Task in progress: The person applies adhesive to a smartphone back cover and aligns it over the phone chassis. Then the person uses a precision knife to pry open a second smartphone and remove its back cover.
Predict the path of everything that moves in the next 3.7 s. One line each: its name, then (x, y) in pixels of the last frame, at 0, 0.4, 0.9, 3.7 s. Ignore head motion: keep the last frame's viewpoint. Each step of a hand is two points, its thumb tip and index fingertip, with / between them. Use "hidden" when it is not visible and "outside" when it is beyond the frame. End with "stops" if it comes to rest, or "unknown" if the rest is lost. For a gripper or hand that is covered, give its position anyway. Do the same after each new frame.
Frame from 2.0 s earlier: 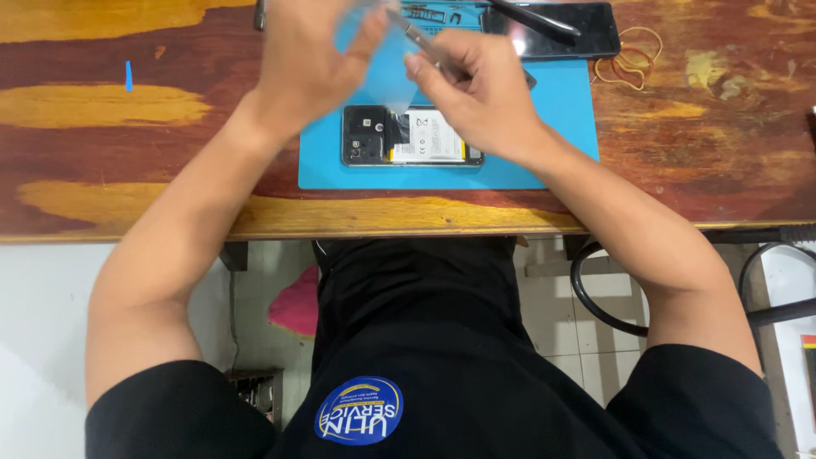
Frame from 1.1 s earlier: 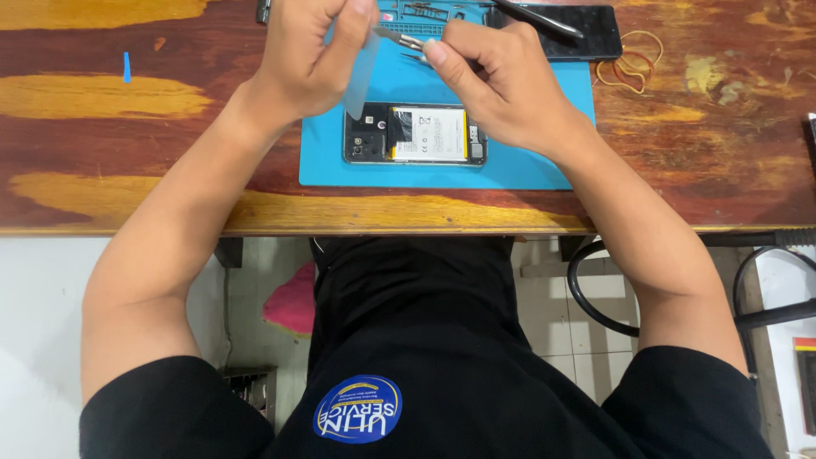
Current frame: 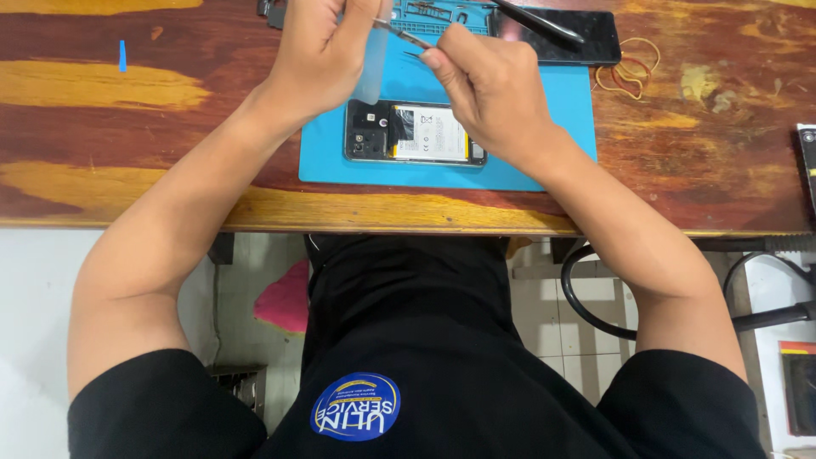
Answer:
clear plastic back cover: (374, 57) (357, 40) (361, 100) (410, 51)
metal precision knife: (411, 38) (385, 84) (440, 12) (478, 24)
left hand: outside/(368, 35) outside/(349, 24) outside/(383, 26) (384, 8)/outside
right hand: (424, 53)/(453, 68) (397, 99)/(430, 98) (451, 29)/(443, 22) (445, 30)/(442, 54)

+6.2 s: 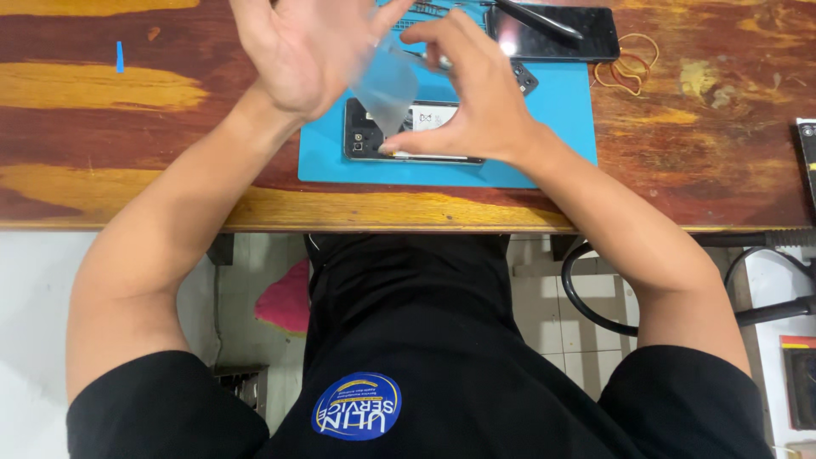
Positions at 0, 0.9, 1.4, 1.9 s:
clear plastic back cover: (383, 79) (452, 73) (462, 48) (419, 29)
metal precision knife: (421, 57) (529, 48) (529, 36) hidden
pale green camera lens cover: (524, 79) (522, 74) (522, 72) outside
left hand: outside (419, 119)/(427, 29) (411, 30)/(405, 33) outside
right hand: (389, 144)/(414, 48) (520, 104)/(511, 44) (532, 90)/(550, 64) outside

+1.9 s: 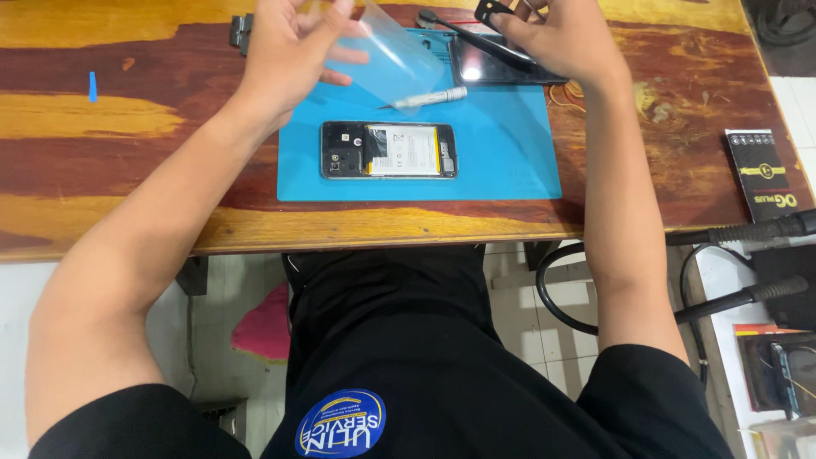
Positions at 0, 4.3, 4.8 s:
clear plastic back cover: (386, 57) hidden (405, 94)
metal precision knife: hidden (357, 169) (382, 143)
pale green camera lens cover: (495, 13) (336, 162) (338, 164)
right hand: (500, 20)/(506, 13) (359, 170)/(356, 155) (434, 116)/(437, 46)

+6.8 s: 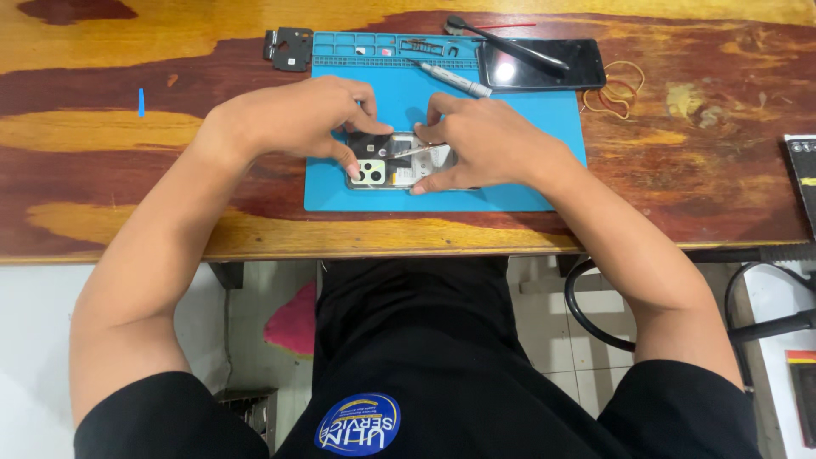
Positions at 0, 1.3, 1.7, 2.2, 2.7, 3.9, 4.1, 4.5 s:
clear plastic back cover: (411, 161) (388, 155) (303, 133) (271, 123) (279, 148) (268, 136) (267, 138) (268, 146)
open phone chassis with white battery: (411, 161) (387, 155) (303, 133) (271, 123) (279, 147) (268, 136) (267, 138) (268, 146)
metal precision knife: (418, 150) (549, 35) (540, 44) (397, 168) (404, 183) (384, 203) (384, 202) (388, 188)
pale green camera lens cover: (370, 172) (342, 160) (279, 169) (271, 160) (284, 182) stops
left hand: (352, 175)/(390, 135) (355, 184)/(364, 125) (304, 165)/(259, 135) (298, 143)/(240, 136) (315, 122)/(276, 68) (301, 94)/(253, 51) (305, 86)/(253, 53) (307, 92)/(287, 61)
right hand: (421, 196)/(423, 135) (538, 49)/(556, 31) (530, 55)/(545, 34) (400, 201)/(382, 158) (420, 223)/(398, 170) (399, 219)/(391, 177) (398, 220)/(391, 177) (398, 213)/(394, 174)

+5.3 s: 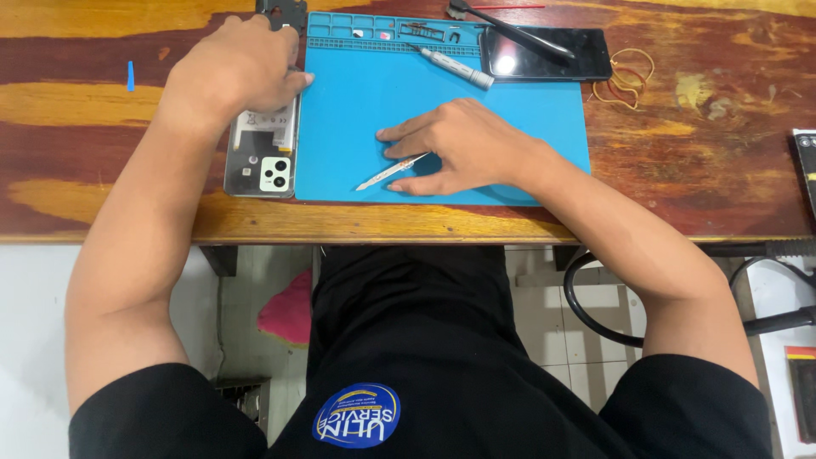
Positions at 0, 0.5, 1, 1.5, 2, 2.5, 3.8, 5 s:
clear plastic back cover: (263, 138) (283, 136) stops
open phone chassis with white battery: (263, 138) (283, 136) stops
metal precision knife: (391, 171) (511, 10) (532, 22) (535, 8) (464, 66) (433, 103) (562, 62) (562, 62)
black toothbrush: (515, 31) (515, 31) (509, 23) (533, 9) (467, 76) (451, 125) (446, 131) (439, 130)
black smartphone: (547, 54) (547, 54) (547, 54) (547, 54) (547, 54) (547, 54) (584, 8) outside
left hand: (304, 79)/(283, 48) (337, 82)/(313, 40) (357, 88)/(338, 47) (362, 87)/(346, 43) (392, 113)/(401, 45) (391, 128)/(393, 111) (405, 138)/(410, 125) outside
right hand: (400, 192)/(396, 158) (492, 60)/(508, 15) (518, 65)/(535, 28) (535, 33)/(546, 15) (477, 95)/(469, 77) (454, 111)/(451, 101) (567, 36)/outside (449, 67)/(459, 53)

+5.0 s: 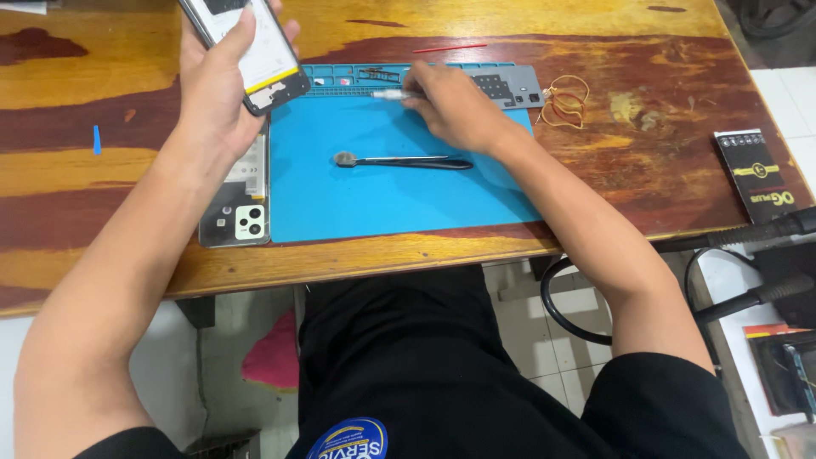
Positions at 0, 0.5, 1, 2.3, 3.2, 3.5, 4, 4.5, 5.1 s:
black toothbrush: (402, 162) (392, 147) (510, 112) stops
black smartphone: (245, 38) (259, 57) (309, 81) (297, 106) (306, 114) stops
silver precision screwdriver: (400, 94) (399, 160) (493, 92) (386, 155) (384, 154) (384, 155) (385, 156) (385, 153) (392, 150)
left hand: (251, 14)/outside (228, 10)/(260, 38) (222, 16)/(311, 52) (250, 30)/(330, 73) (284, 50)/(342, 67) (285, 51)/(338, 67) (290, 53)/(338, 67) (293, 53)/(339, 68) (299, 56)/(340, 69)
right hand: (405, 104)/(412, 91) (414, 167)/(415, 149) (501, 98)/(521, 86) (382, 167)/(383, 152) (373, 164)/(369, 128) (375, 167)/(365, 129) (383, 175)/(360, 137) (387, 171)/(359, 132) (395, 155)/(384, 144)

